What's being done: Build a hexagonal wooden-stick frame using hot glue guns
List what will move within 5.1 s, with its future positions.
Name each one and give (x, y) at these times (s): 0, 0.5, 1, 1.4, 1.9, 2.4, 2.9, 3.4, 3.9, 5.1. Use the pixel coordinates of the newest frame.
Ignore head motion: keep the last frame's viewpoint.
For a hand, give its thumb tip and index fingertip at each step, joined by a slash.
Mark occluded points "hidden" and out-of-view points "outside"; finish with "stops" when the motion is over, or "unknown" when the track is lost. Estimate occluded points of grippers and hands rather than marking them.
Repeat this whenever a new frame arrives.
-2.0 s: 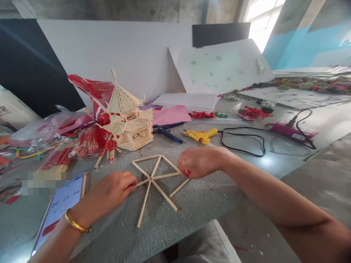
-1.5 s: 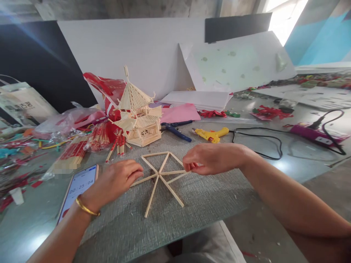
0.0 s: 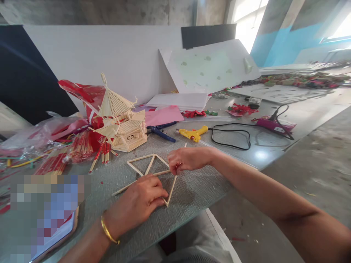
single wooden stick: (176, 176) (176, 176) (176, 181) (176, 181) (176, 180) (177, 178) (178, 178) (177, 178) (177, 177) (182, 172)
left hand: (165, 201)/(169, 202) (166, 201)/(173, 202) (162, 189)/(168, 189) (162, 193)/(169, 194) (163, 197)/(171, 200) (142, 175)/(147, 172) (149, 183)/(153, 184) (158, 190)/(161, 191) (162, 189)/(167, 191) (169, 180)/(169, 187)
right hand: (177, 171)/(178, 177) (180, 170)/(177, 170) (180, 171)/(180, 173) (180, 170)/(180, 173) (179, 170)/(179, 173) (180, 169)/(180, 174) (181, 170)/(181, 174) (182, 168)/(181, 174) (181, 167)/(182, 173) (178, 161)/(177, 166)

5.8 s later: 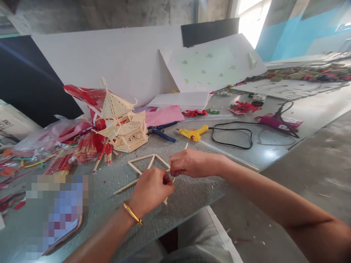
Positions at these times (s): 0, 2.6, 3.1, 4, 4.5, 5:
single wooden stick: (177, 169) (172, 177) (175, 178) (173, 179) stops
left hand: (167, 182)/(170, 187) (153, 206)/(160, 200) (156, 207)/(161, 197) (162, 207)/(167, 196) (162, 205)/(169, 200) (163, 203)/(167, 196)

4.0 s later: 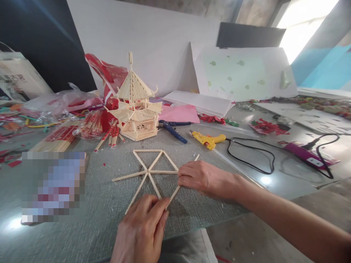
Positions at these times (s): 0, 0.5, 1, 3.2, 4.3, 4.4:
left hand: (162, 212)/(171, 201) (163, 211)/(172, 206) (166, 209)/(171, 202) (177, 212)/(175, 200) (172, 213)/(173, 200) (171, 212)/(173, 200)

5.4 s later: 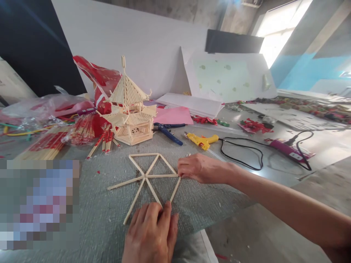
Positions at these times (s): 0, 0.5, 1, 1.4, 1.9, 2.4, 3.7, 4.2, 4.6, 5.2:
single wooden stick: (179, 180) (182, 181) (184, 182) (177, 167) (170, 161) (166, 140) (148, 134) (163, 141) (176, 143) (176, 141)
blue-handled cutting pliers: (167, 130) (167, 130) (167, 130) (167, 130) (167, 130) (167, 130) (203, 139) (204, 187) (207, 189) (204, 185)
left hand: (171, 215)/(172, 205) (172, 217)/(172, 205) (167, 223)/(170, 200) (176, 167)/(177, 175) (167, 164)/(168, 170) (148, 152)/(147, 156) (137, 148)/(138, 152) (150, 154)/(152, 158) (161, 155)/(162, 158) (163, 154)/(162, 155)
right hand: (182, 177)/(183, 179) (185, 177)/(185, 180) (197, 176)/(194, 179) (186, 170)/(181, 170) (177, 161)/(174, 160) (203, 129)/(202, 129) (199, 146)/(202, 154) (202, 199)/(197, 191) (202, 200)/(201, 194) (199, 195)/(199, 190)

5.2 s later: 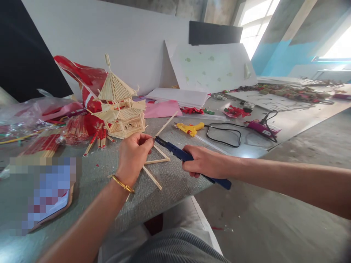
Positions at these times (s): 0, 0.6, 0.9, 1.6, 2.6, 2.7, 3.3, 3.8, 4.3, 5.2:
blue-handled cutting pliers: (188, 159) (186, 160) (187, 157) (189, 153) (180, 149) (179, 149) (182, 151) (181, 151) (181, 153) (186, 150)
left hand: (154, 139)/(153, 140) (154, 140)/(153, 142) (153, 143)/(153, 145) (152, 141)/(154, 143) (145, 137)/(148, 140) (147, 139)/(149, 142) (149, 140)/(150, 148) (148, 141)/(151, 146) stops

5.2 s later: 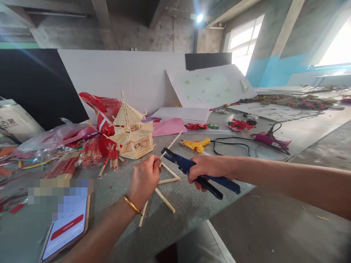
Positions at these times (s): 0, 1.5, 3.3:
blue-handled cutting pliers: (195, 170) (191, 167) (180, 150)
right hand: (191, 182)/(192, 181) (188, 176)/(191, 177) (170, 159)/(181, 158)

